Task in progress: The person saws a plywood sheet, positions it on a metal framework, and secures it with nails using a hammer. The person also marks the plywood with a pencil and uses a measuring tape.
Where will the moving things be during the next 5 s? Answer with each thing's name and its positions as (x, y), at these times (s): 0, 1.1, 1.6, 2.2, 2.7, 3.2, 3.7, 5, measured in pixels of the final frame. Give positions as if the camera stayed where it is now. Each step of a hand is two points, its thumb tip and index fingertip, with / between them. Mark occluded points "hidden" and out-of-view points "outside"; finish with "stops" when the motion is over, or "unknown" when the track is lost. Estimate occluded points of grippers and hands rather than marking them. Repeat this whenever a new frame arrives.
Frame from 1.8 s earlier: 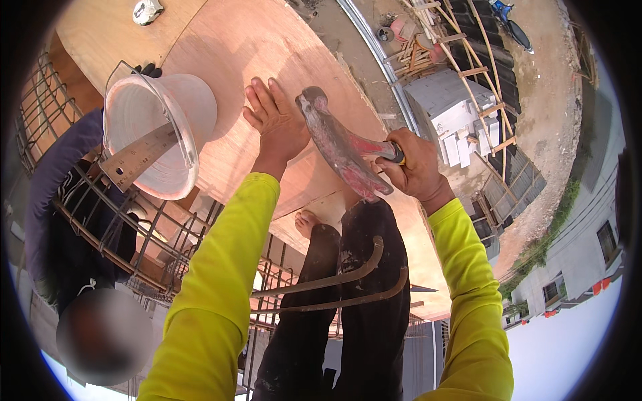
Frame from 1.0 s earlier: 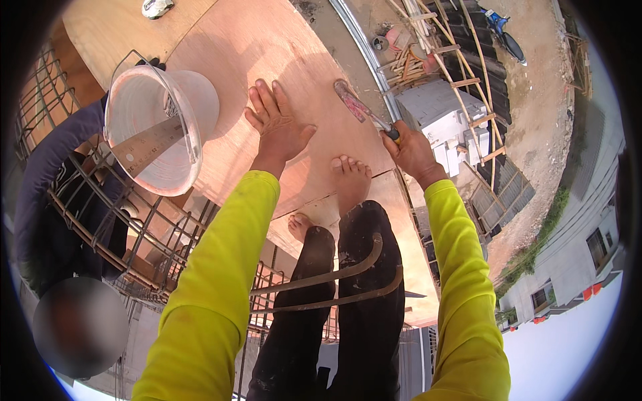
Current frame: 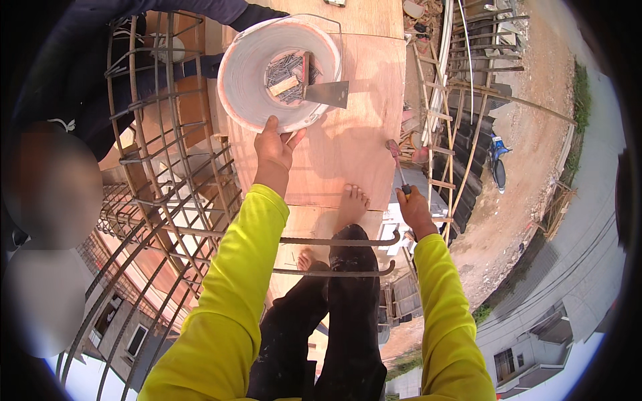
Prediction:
red claw hammer with yellow-black grip: (401, 175) (415, 170) (413, 181) (374, 77) (357, 83) (352, 74) (340, 75) (341, 61)
white plastic bucket of nails: (280, 75) hidden hidden outside stops
small steel nail: hidden (292, 242) (288, 247) (279, 145) (307, 31) (310, 34) (303, 36) hidden
left hand: (278, 115)/(282, 117) (291, 248)/(287, 244) (287, 250)/(284, 248) (277, 151)/(275, 145) (303, 35)/(304, 32) (308, 36)/(308, 33) (308, 39)/(307, 34) (294, 88)/(278, 61)
right hand: (396, 190)/(406, 192) (407, 199)/(414, 191) (406, 201)/(415, 197) (381, 111)/(387, 100) (355, 104)/(361, 100) (346, 95)/(353, 91) (336, 89)/(345, 81) (343, 79)/(352, 75)

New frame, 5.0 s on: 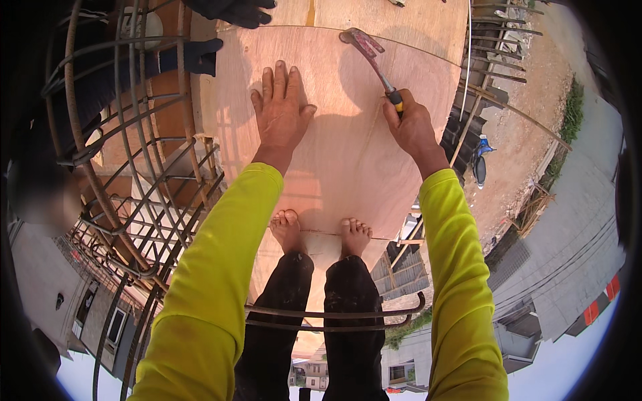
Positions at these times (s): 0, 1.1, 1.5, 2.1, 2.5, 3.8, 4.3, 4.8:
red claw hammer with yellow-black grip: (384, 80) (417, 73) (386, 74) (405, 138) (414, 144) (337, 98) (336, 105) (336, 119)
small steel nail: hidden hidden hidden hidden hidden (271, 282) (232, 151) (229, 33)
left hand: (311, 98)/(295, 60) (309, 103)/(295, 68) (309, 101)/(294, 66) (369, 297)/(384, 281) outside (274, 285)/(273, 281) (240, 165)/(236, 154) (230, 37)/(229, 36)
right hand: (384, 105)/(394, 100) (391, 91)/(398, 88) (384, 93)/(395, 93) (404, 158)/(418, 154) (414, 167)/(426, 162) (342, 121)/(360, 119) (340, 129)/(357, 127) (335, 142)/(345, 140)

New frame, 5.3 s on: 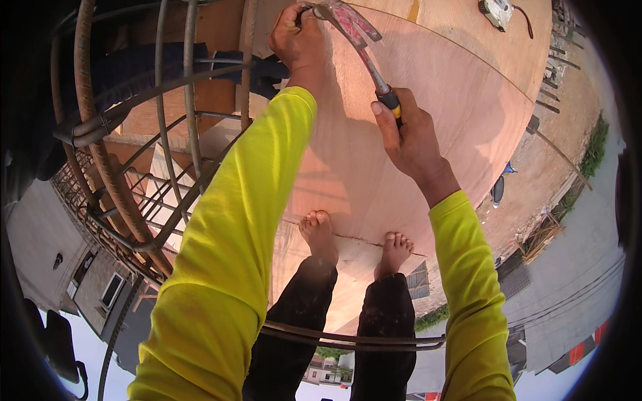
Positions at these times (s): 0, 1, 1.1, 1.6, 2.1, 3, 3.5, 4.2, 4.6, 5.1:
red claw hammer with yellow-black grip: (377, 78) (386, 53) (381, 54) (388, 34) (372, 48) (448, 29) (378, 35) (380, 30) (382, 47) (438, 164)
small steel nail: (307, 8) (322, 6) (322, 6) (324, 7) hidden hidden hidden hidden hidden hidden
left hand: (308, 12)/(306, 9) (323, 13)/(318, 9) (323, 13)/(319, 10) (325, 14)/(322, 9) (336, 61)/(295, 28) (335, 63)/(294, 33) (333, 63)/(293, 30) (333, 60)/(292, 27) (332, 60)/(293, 29) (398, 324)/(395, 292)
right hand: (375, 109)/(384, 100) (376, 80)/(387, 72) (375, 78)/(387, 69) (380, 67)/(393, 62) (376, 73)/(391, 68) (389, 51)/(394, 53) (378, 63)/(392, 62) (376, 66)/(391, 64) (374, 66)/(393, 67) (436, 190)/(452, 188)

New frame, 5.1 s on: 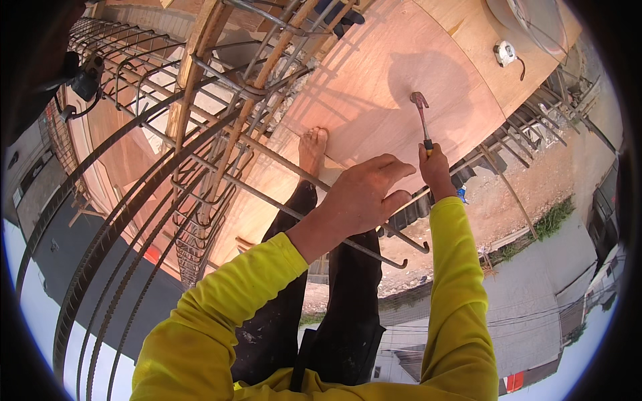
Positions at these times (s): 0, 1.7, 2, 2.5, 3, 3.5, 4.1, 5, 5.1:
red claw hammer with yellow-black grip: (424, 129) (368, 108) (379, 142) (355, 156) (357, 98) (357, 95) (355, 99) (375, 112) (365, 96)
left hand: (400, 194)/(402, 167) (332, 115)/(333, 111) (341, 50)/(340, 45) (345, 51)/(345, 47) (348, 55)/(348, 50) (348, 56)/(348, 51) (336, 52)/(329, 36) (323, 55)/(328, 50) (323, 56)/(327, 50)
right hand: (418, 146)/(428, 151) (370, 129)/(380, 112) (381, 165)/(387, 152) (351, 175)/(358, 163) (351, 120)/(367, 103) (353, 121)/(367, 103) (354, 123)/(365, 106) (358, 117)/(370, 109) (359, 114)/(369, 108)

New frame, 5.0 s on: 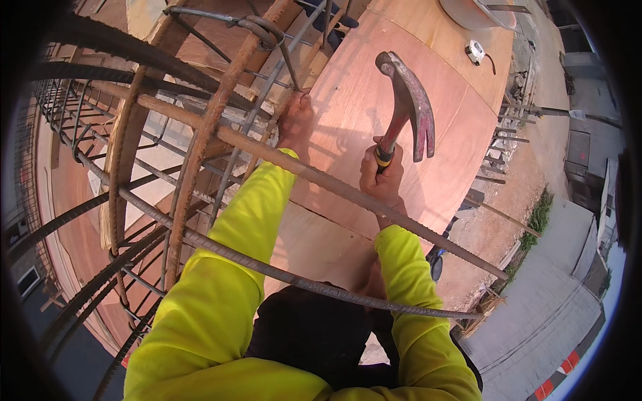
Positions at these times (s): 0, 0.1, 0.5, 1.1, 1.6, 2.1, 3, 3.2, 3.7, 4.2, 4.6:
red claw hammer with yellow-black grip: (392, 130) (370, 121) (373, 110) (360, 113) (357, 122) (364, 200) (337, 248) stops
left hand: (305, 97)/(307, 93) (305, 98)/(307, 92) (303, 96)/(309, 91) (301, 97)/(306, 91) (295, 96)/(298, 90) (315, 96)/(299, 73) (392, 214)/(412, 179) (391, 216)/(411, 173) (387, 212)/(408, 170) (329, 271)/(352, 253) (265, 290)/(271, 269)
right hand: (368, 148)/(380, 135) (364, 150)/(374, 140) (365, 144)/(376, 141) (364, 147)/(376, 144) (356, 147)/(368, 151) (352, 224)/(360, 223) (405, 240)/(402, 239) (402, 241)/(399, 242) (401, 249)/(397, 248) (350, 338)/(347, 338) (320, 363)/(316, 360)

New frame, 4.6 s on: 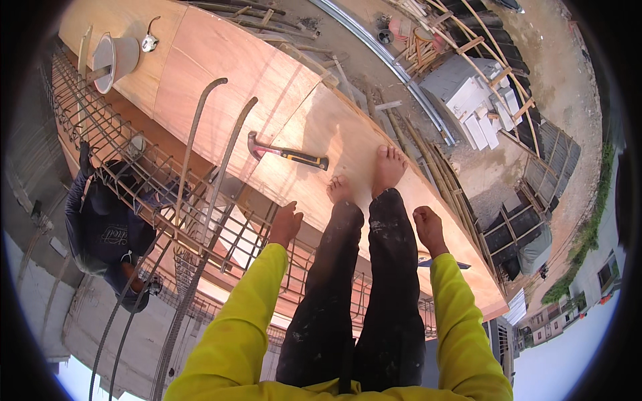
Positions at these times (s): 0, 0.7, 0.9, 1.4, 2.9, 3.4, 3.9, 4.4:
left hand: (301, 213)/(295, 200) (313, 265)/(310, 248) (321, 280)/(315, 260) (302, 304)/(294, 285) (389, 370)/(393, 358) (423, 358)/(428, 352) (326, 325)/(320, 324) (329, 294)/(321, 291)
right hand: (415, 212)/(415, 211) (417, 265)/(416, 264) (415, 273)/(414, 273) (403, 295)/(402, 291) outside outside outside/(164, 400) (169, 393)/(167, 391)

